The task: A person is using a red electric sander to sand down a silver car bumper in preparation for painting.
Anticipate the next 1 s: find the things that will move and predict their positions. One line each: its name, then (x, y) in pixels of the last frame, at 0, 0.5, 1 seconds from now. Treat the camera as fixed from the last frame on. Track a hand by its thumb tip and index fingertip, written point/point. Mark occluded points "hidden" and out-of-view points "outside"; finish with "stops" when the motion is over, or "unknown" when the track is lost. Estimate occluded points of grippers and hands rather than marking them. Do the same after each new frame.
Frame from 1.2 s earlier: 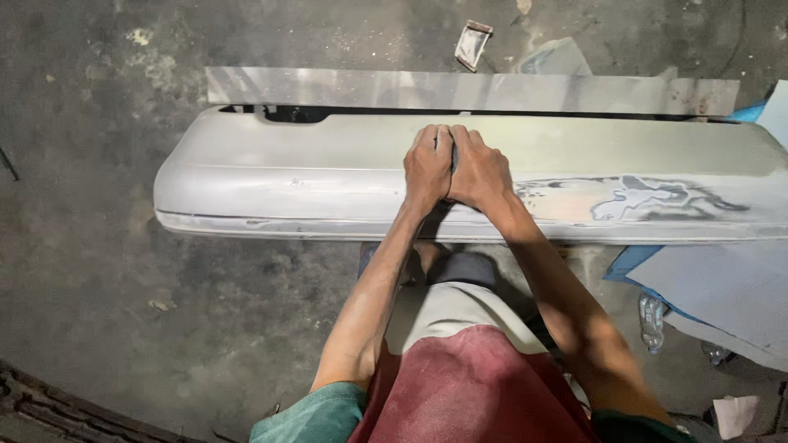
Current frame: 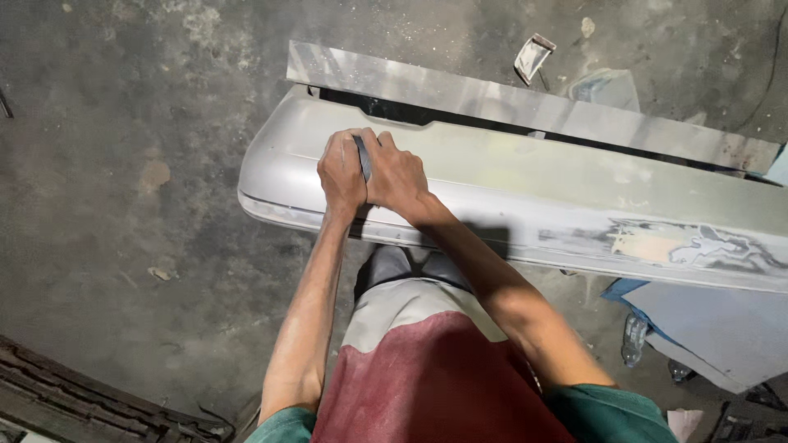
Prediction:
dark gray and red hand sander: (363, 162) (410, 152) (504, 177)
left hand: (356, 142)/(358, 140) (404, 127)/(404, 136) (499, 160)/(496, 162)
right hand: (366, 181)/(360, 136) (403, 172)/(410, 131) (495, 199)/(506, 157)

